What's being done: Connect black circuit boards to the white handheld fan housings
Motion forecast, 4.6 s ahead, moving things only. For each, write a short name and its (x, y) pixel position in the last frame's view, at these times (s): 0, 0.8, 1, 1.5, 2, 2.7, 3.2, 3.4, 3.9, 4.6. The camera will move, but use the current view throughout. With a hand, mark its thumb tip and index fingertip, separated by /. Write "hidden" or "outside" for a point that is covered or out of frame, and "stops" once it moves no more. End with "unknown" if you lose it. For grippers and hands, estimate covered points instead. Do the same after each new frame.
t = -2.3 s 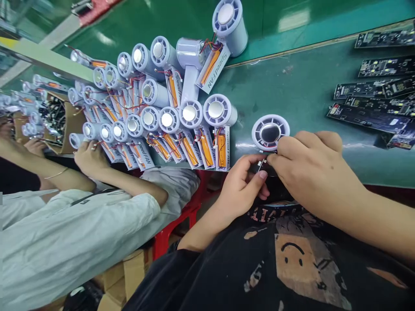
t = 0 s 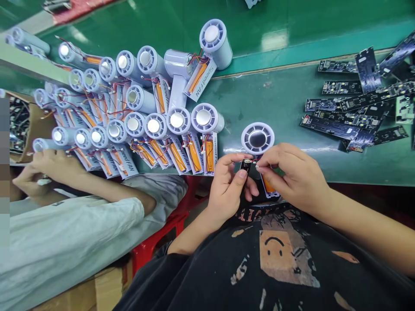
left hand: (246, 170)/(242, 159) (246, 172)/(253, 164) (252, 174)/(257, 167) (250, 171)/(251, 169) (247, 169)/(249, 158) (241, 163)/(242, 155) (242, 164)/(242, 155) (242, 162)/(241, 154) (241, 163)/(240, 152) (254, 174)/(257, 159)
right hand: (261, 165)/(257, 170) (267, 163)/(262, 168) (259, 169)/(257, 171) (261, 169)/(255, 168) (258, 159)/(258, 164) (260, 175)/(255, 180) (264, 167)/(259, 169) (266, 168)/(262, 171) (268, 167)/(264, 170) (264, 162)/(264, 167)

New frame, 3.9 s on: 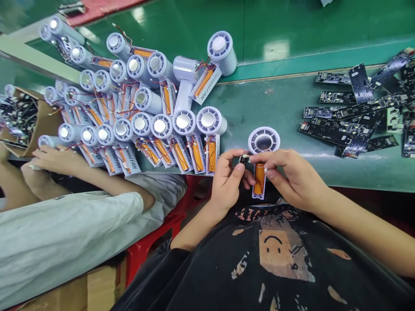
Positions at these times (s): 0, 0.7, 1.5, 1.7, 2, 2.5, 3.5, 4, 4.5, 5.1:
white handheld fan housing: (263, 155) (263, 155) (263, 155) (263, 155) (263, 155) (263, 155) (263, 155) (263, 155) (263, 155) (275, 158)
black circuit board: (244, 162) (254, 169) (255, 169) (257, 170) (255, 164) (254, 168) (258, 170) (262, 173) (276, 187) (286, 197)
left hand: (243, 164)/(242, 154) (255, 174)/(258, 161) (252, 176)/(255, 165) (254, 177)/(258, 166) (253, 168)/(252, 156) (260, 177)/(258, 173) (257, 174)/(259, 162) (259, 181)/(264, 167) (256, 180)/(266, 158) (272, 167)/(281, 167)
right hand: (268, 168)/(265, 171) (264, 163)/(264, 168) (265, 160)/(262, 165) (266, 157)/(266, 158) (268, 173)/(267, 170) (267, 174)/(264, 175) (266, 162)/(265, 169) (269, 161)/(270, 163) (275, 187)/(274, 194) (279, 203)/(274, 202)

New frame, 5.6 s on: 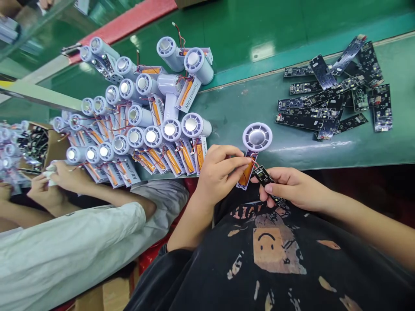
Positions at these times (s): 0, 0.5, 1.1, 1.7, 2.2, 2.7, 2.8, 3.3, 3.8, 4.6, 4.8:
black circuit board: (270, 186) (274, 186) (275, 169) (273, 165) (271, 165) (270, 165) (271, 164) (268, 165) (269, 165) stops
left hand: (247, 164)/(251, 160) (258, 165)/(264, 159) (249, 158)/(249, 159) (244, 166)/(249, 165) (248, 164)/(251, 156) (247, 166)/(254, 157) (247, 167)/(253, 156) (248, 166)/(254, 159) (247, 152)/(269, 139) stops
right hand: (260, 191)/(255, 187) (262, 184)/(261, 191) (265, 169)/(268, 175) (264, 167)/(270, 176) (262, 167)/(272, 176) (261, 166)/(272, 176) (262, 166)/(272, 175) (261, 167)/(271, 177) (263, 166)/(273, 177) stops

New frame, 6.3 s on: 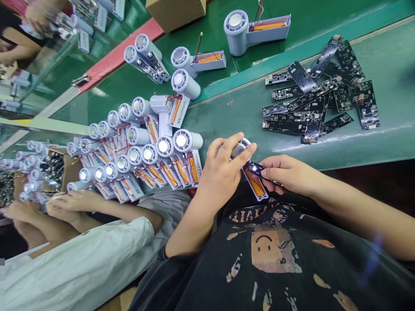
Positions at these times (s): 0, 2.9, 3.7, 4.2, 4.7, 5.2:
white handheld fan housing: (247, 162) outside stops
black circuit board: (264, 174) outside stops
white handheld fan housing: (248, 33) (248, 33) (241, 96) (212, 107) (232, 111) (272, 159)
white handheld fan housing: (191, 62) (221, 62) (207, 107) (190, 100) (198, 100) (198, 100)
black circuit board: hidden hidden hidden hidden (302, 123) (337, 140)
left hand: (233, 161)/(253, 146) (250, 191)/(260, 186) (212, 125)/(202, 117) (191, 128)/(198, 117) (240, 127)/(249, 123) (273, 179)/(284, 159)
right hand: (258, 176)/(259, 183) (240, 79)/(245, 63) (244, 132)/(244, 100) (235, 140)/(221, 117) (303, 128)/(293, 125) (335, 144)/(327, 146)

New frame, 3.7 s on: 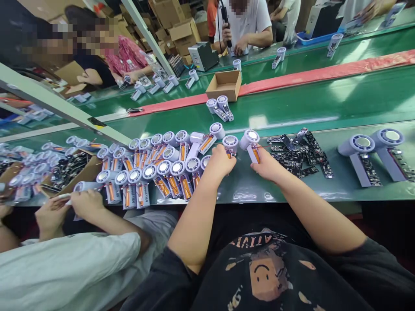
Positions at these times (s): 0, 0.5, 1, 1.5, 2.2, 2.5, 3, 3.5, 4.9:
white handheld fan housing: (252, 144) (235, 147) (247, 151) (270, 184) (260, 179) (260, 179) (261, 177) (262, 179) (266, 181)
white handheld fan housing: (230, 146) (224, 140) stops
black circuit board: hidden hidden (288, 166) (305, 175) (253, 206) (261, 207) (260, 204) (264, 210) (256, 195)
left hand: (231, 157)/(225, 151) (224, 155)/(227, 150) (251, 161)/(256, 160) (269, 200)/(277, 184) (253, 207)/(251, 207) (262, 202)/(260, 205) (260, 200)/(258, 203) (266, 207)/(267, 210) (268, 192)/(269, 185)
right hand: (252, 165)/(253, 147) (245, 169)/(238, 153) (289, 169)/(282, 167) (304, 177)/(300, 177) (265, 202)/(260, 197) (269, 185)/(267, 182) (273, 182)/(270, 184) (267, 184)/(269, 177) (278, 190)/(280, 188)

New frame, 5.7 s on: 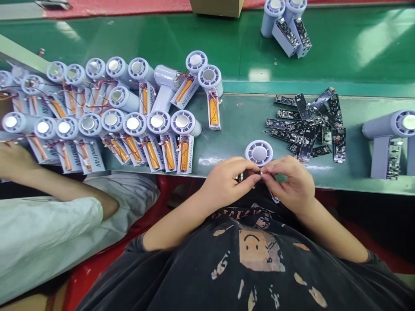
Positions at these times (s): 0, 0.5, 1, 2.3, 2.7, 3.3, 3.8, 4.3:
white handheld fan housing: (262, 162) (262, 166) (262, 164) (257, 160) (254, 160) (253, 159) (251, 160) (255, 157)
black circuit board: (241, 176) (235, 173) (237, 174) (229, 172) (234, 172) (240, 168) (240, 173) (243, 170)
left hand: (257, 177)/(259, 175) (247, 170)/(248, 177) (253, 172)/(252, 179) (228, 179)/(239, 158) (229, 174)/(242, 163) (234, 171)/(246, 162) (239, 175)/(248, 166) (239, 174)/(245, 161)
right hand: (263, 174)/(266, 174) (268, 171)/(266, 170) (258, 176)/(253, 171) (248, 173)/(250, 179) (246, 168)/(251, 180) (250, 164)/(251, 177) (248, 168)/(251, 179) (245, 183)/(244, 179)

